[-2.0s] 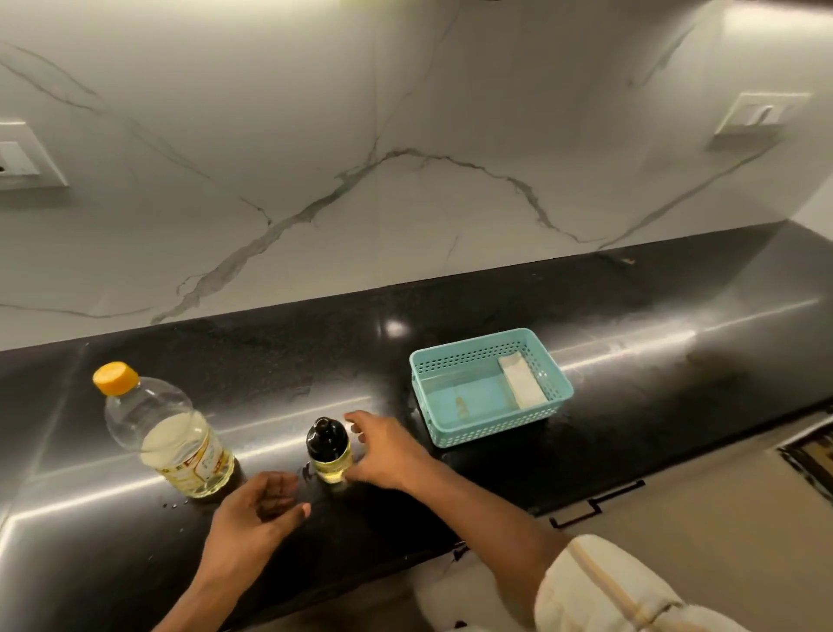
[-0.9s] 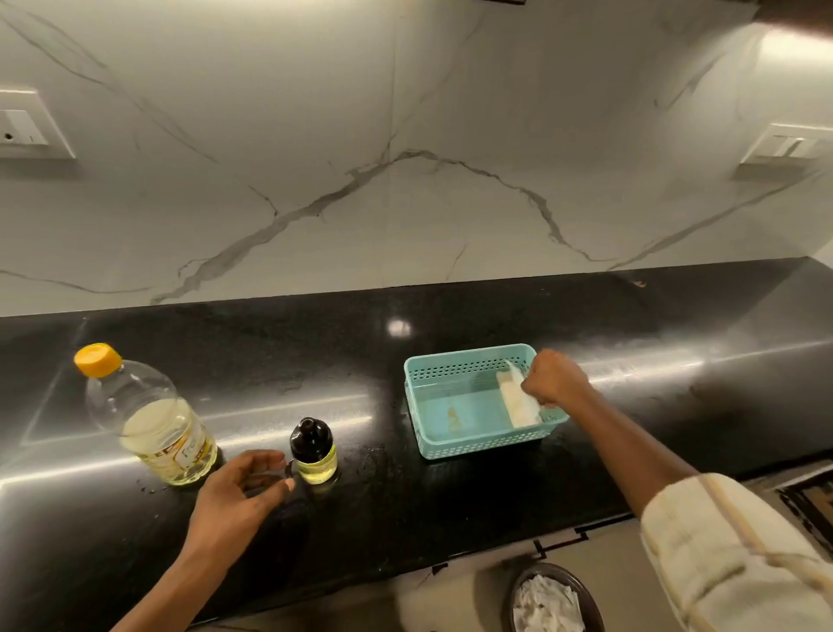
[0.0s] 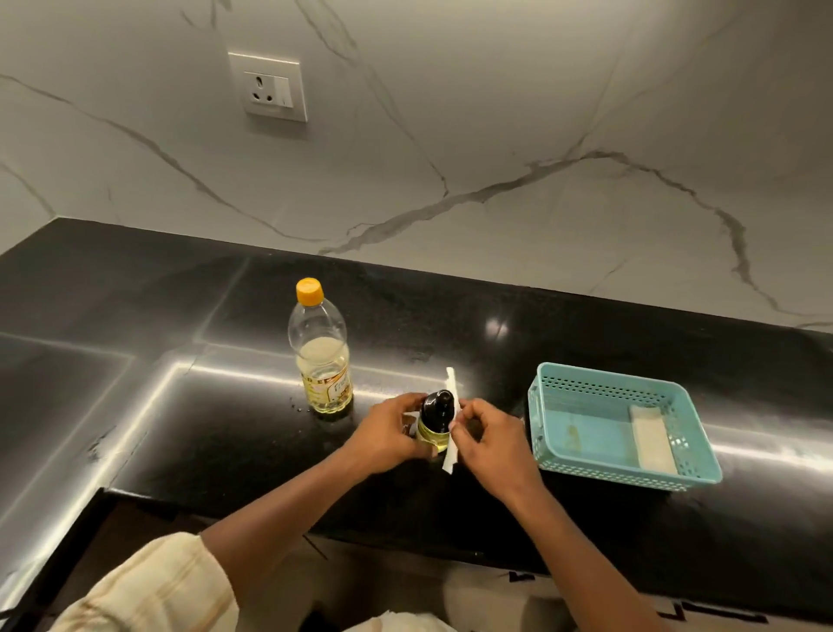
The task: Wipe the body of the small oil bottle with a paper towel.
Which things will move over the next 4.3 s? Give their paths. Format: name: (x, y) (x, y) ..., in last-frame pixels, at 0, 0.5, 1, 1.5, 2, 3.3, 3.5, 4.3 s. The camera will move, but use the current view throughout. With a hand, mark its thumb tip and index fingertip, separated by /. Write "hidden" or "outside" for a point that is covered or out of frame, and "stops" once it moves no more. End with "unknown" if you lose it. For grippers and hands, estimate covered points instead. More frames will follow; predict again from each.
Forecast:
small oil bottle with black cap: (436, 421) (435, 418) (433, 417) (430, 418) (433, 420) (455, 411) (461, 412) (455, 389)
white paper towel: (452, 420) (445, 412) (447, 411) (446, 410) (453, 425) (455, 464) (453, 464) (452, 450)
left hand: (436, 455)/(430, 399) (450, 443)/(441, 410) (452, 437)/(440, 408) (451, 443)/(442, 411) (451, 445)/(440, 407) (473, 441)/(466, 393) (474, 442)/(470, 394) (467, 422)/(460, 373)
right hand: (454, 425)/(460, 431) (455, 436)/(442, 392) (450, 446)/(451, 394) (452, 456)/(449, 391) (446, 476)/(448, 402) (486, 419)/(444, 422) (468, 415)/(434, 413) (473, 400)/(440, 392)

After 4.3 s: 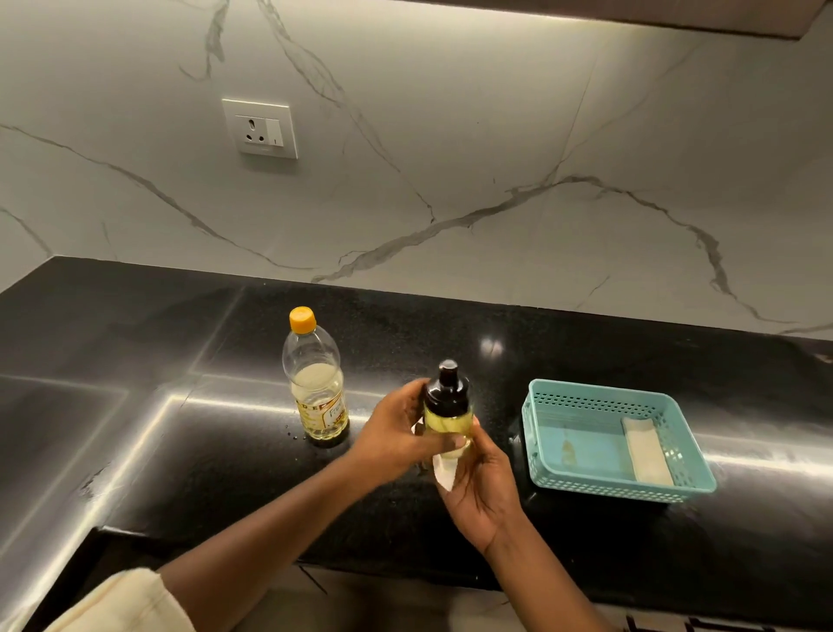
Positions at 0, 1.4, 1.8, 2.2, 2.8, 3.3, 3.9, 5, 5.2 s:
small oil bottle with black cap: (448, 409) (432, 404) (437, 408) (436, 399) (426, 381) (425, 386) (445, 400) (421, 386) (414, 380)
white paper towel: (446, 469) (446, 445) (427, 462) (435, 454) (456, 392) (452, 414) (427, 454) (444, 359) (433, 383)
left hand: (460, 441)/(452, 393) (454, 430)/(444, 387) (452, 437)/(451, 394) (454, 429)/(454, 385) (450, 413)/(441, 365) (449, 416)/(441, 365) (446, 437)/(460, 392) (451, 419)/(449, 369) (440, 412)/(441, 362)
right hand: (466, 419)/(433, 413) (469, 410)/(429, 407) (451, 412)/(423, 409) (458, 408)/(425, 405) (458, 397)/(449, 372) (470, 393)/(435, 382) (462, 404)/(422, 405) (437, 364)/(421, 343) (429, 403)/(436, 346)

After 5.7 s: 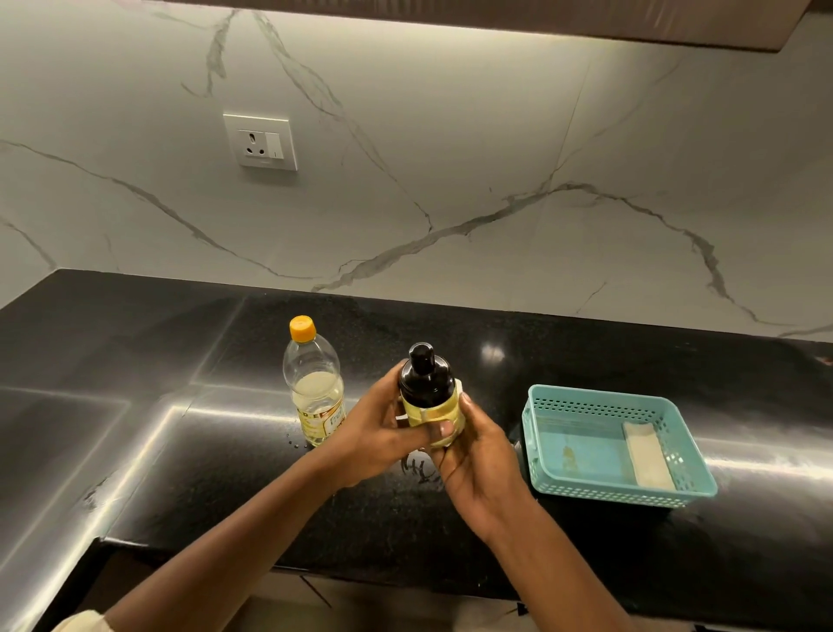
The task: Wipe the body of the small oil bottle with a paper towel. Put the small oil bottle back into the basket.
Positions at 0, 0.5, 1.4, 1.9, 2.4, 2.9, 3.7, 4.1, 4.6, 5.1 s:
small oil bottle with black cap: (429, 395) (442, 415) (437, 394) (435, 393) (417, 389) (397, 405) (554, 395) (616, 407) (617, 419) (607, 423)
white paper towel: (457, 407) (418, 477) (458, 353) (459, 422) (444, 463) (440, 494) (454, 504) stops
left hand: (447, 427)/(446, 375) (443, 450)/(459, 403) (454, 422)/(451, 370) (451, 424)/(445, 369) (431, 420)/(426, 368) (414, 429)/(407, 388) (557, 431)/(555, 379) (614, 437)/(607, 395) (605, 444)/(602, 416) (571, 415)/(567, 389)
right hand: (459, 399)/(424, 393) (453, 410)/(407, 418) (466, 353)/(434, 333) (460, 403)/(430, 394) (457, 435)/(428, 442) (416, 521)/(419, 462) (539, 434)/(553, 402) (602, 442)/(616, 409) (604, 449)/(612, 424) (622, 450)/(637, 431)

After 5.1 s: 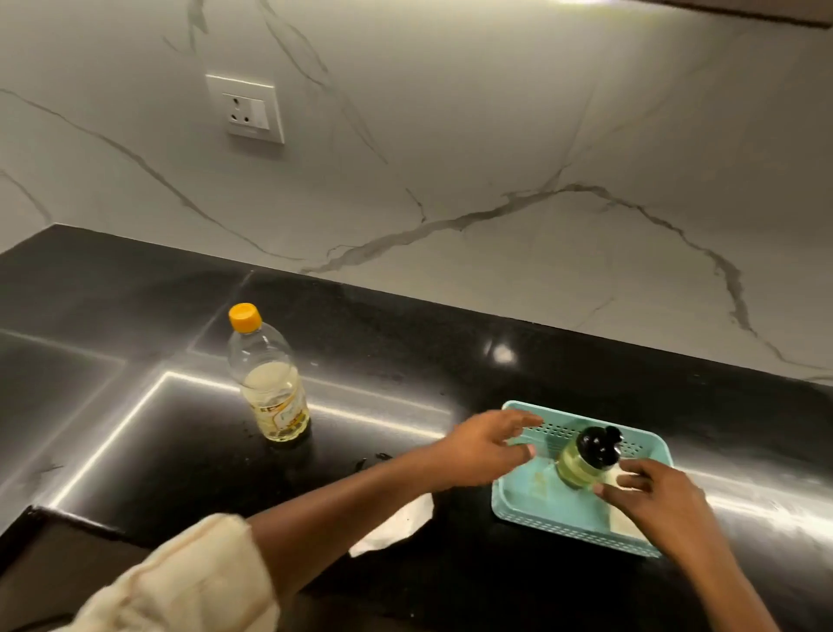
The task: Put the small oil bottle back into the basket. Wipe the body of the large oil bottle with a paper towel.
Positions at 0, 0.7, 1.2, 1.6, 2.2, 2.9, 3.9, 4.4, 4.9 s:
large clear oil bottle with orange cap: (269, 377) (275, 378) (307, 376) (313, 345) (328, 381) (333, 352) (328, 360) (329, 352) (326, 364)
white paper towel: (396, 524) (359, 477) (305, 347) (301, 336) (324, 357) (321, 389) (400, 401) (415, 407) (401, 411)
left hand: (534, 448)/(538, 416) (271, 351)/(257, 313) (283, 318)/(284, 316) (299, 288)/(297, 297) (301, 325)/(303, 319) (288, 294)/(289, 298) (246, 289)/(254, 295) (256, 289)/(257, 273) (251, 292)/(263, 274)
right hand: (592, 492)/(614, 473) (367, 483)/(354, 482) (299, 372)/(314, 338) (289, 374)/(309, 322) (317, 380)/(344, 333) (312, 434)/(339, 374) (391, 415)/(385, 397) (392, 403)/(381, 402) (390, 404)/(370, 417)

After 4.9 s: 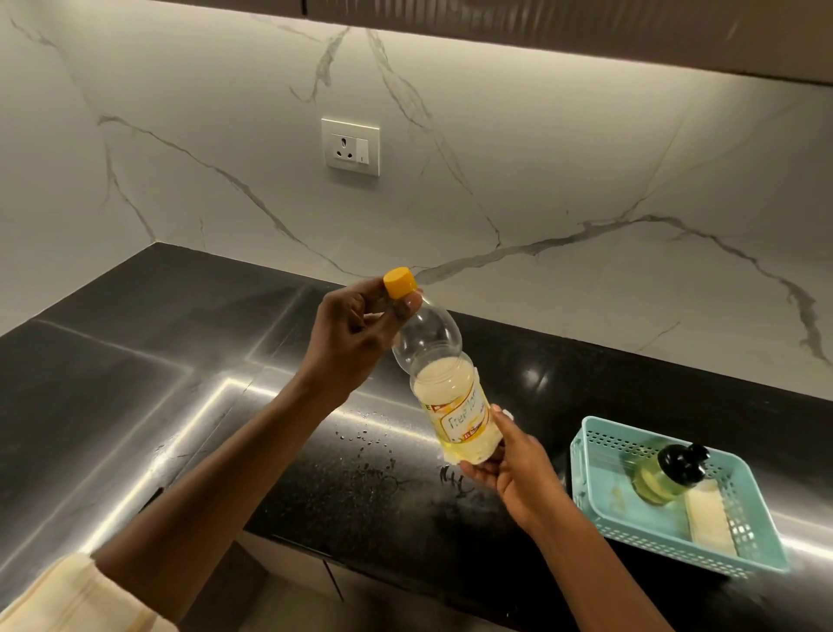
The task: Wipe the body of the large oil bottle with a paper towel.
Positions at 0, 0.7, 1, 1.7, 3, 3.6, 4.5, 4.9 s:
large clear oil bottle with orange cap: (442, 370) (431, 367) (437, 373) (413, 373) (433, 367) (432, 372) (430, 389) (433, 407)
white paper towel: (505, 417) (520, 404) (477, 373) (431, 344) hidden (480, 453) (472, 346) (469, 395)
left hand: (413, 303)/(419, 289) (372, 298)/(380, 299) (398, 311)/(403, 315) (406, 331)/(420, 321) (391, 298)/(398, 288) (395, 299)/(405, 284) (404, 319)/(412, 317) (407, 337)/(423, 320)
right hand: (495, 410)/(475, 421) (498, 407)/(489, 397) (456, 395)/(468, 365) (429, 384)/(435, 331) (494, 409)/(469, 411) (486, 414)/(464, 425) (443, 378)/(452, 331) (450, 366)/(451, 323)

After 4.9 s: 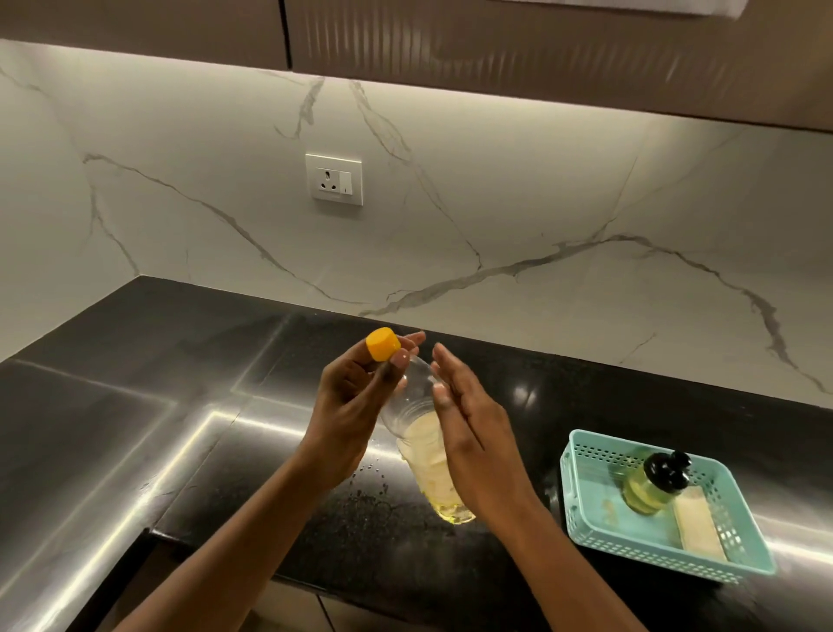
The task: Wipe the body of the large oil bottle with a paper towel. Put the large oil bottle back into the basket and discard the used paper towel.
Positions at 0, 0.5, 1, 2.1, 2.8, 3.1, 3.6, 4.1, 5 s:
large clear oil bottle with orange cap: (423, 427) (424, 427) (447, 442) (416, 413) (426, 454) (429, 464) (438, 448) (446, 426) (651, 451)
white paper towel: (457, 414) (456, 467) (457, 355) (462, 492) (426, 381) (423, 397) (488, 427) (455, 538) (481, 541)
left hand: (394, 360)/(409, 343) (394, 348)/(404, 331) (433, 374)/(442, 354) (383, 345)/(399, 322) (443, 413)/(459, 403) (440, 424)/(457, 405) (450, 405)/(450, 383) (451, 380)/(455, 361) (711, 419)/(684, 405)
right hand: (437, 386)/(436, 344) (476, 480)/(445, 439) (456, 352)/(437, 361) (459, 458)/(451, 479) (433, 396)/(435, 364) (430, 427)/(434, 382) (490, 423)/(493, 414) (457, 533)/(458, 487) (620, 479)/(651, 461)

